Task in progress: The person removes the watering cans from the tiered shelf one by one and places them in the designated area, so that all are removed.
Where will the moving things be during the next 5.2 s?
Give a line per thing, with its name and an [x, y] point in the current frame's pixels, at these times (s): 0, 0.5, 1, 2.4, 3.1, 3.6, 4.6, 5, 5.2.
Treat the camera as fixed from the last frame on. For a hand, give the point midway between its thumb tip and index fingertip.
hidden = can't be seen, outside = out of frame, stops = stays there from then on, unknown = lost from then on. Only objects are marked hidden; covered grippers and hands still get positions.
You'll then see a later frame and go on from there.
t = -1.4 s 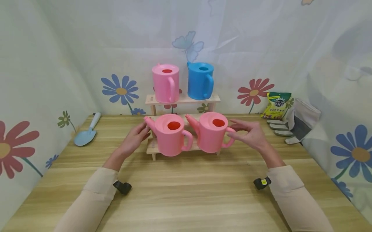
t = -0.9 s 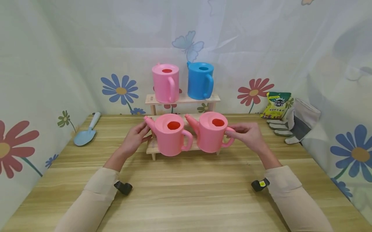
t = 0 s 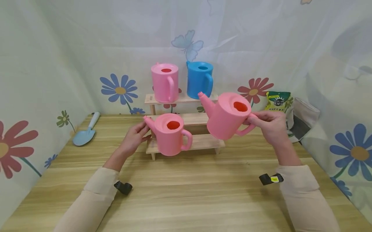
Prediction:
coral pink watering can: [228, 117] [257, 101] [245, 114] [223, 113] stops
right hand: [243, 115] [271, 105] [252, 114] [222, 114] [221, 105] [193, 122] [180, 131] stops

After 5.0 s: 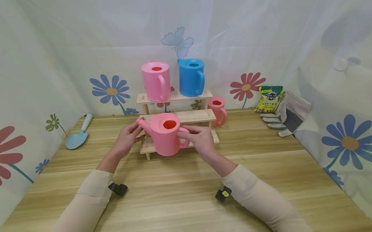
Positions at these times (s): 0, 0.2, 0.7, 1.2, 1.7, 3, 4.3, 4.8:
coral pink watering can: [166, 135] [166, 135] [171, 127] [201, 105] [236, 91] [236, 112] [231, 108] [231, 108]
right hand: [175, 129] [175, 130] [184, 121] [216, 101] [249, 90] [241, 110] [243, 105] [230, 100]

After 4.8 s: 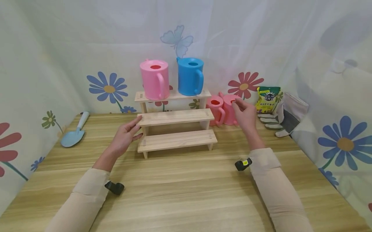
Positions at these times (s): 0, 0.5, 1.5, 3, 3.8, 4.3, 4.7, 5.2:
blue watering can: [190, 77] [190, 77] [190, 77] [194, 78] [215, 88] [234, 94] [242, 102] [234, 116]
right hand: [229, 100] [215, 104] [195, 77] [201, 76] [225, 89] [242, 100] [249, 108] [245, 122]

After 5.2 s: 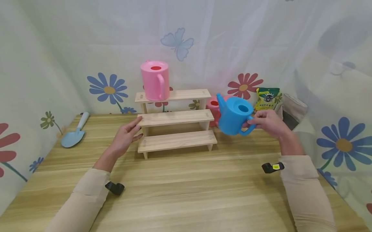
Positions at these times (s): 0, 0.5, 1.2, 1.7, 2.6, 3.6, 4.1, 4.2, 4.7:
blue watering can: [234, 117] [228, 128] [227, 129] [225, 129] [227, 125] stops
right hand: [244, 122] [237, 132] [235, 134] [231, 132] [232, 113] [171, 90] [160, 82] [160, 81] [156, 78]

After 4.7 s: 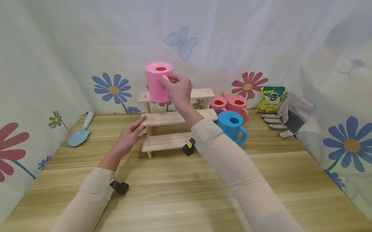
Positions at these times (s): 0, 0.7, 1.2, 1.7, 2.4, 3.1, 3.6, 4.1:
light pink watering can: [159, 82] [159, 83] [161, 84] [178, 83] [236, 87] [259, 99] [263, 112] [259, 122]
right hand: [160, 78] [167, 79] [168, 78] [187, 78] [246, 85] [267, 100] [270, 114] [264, 124]

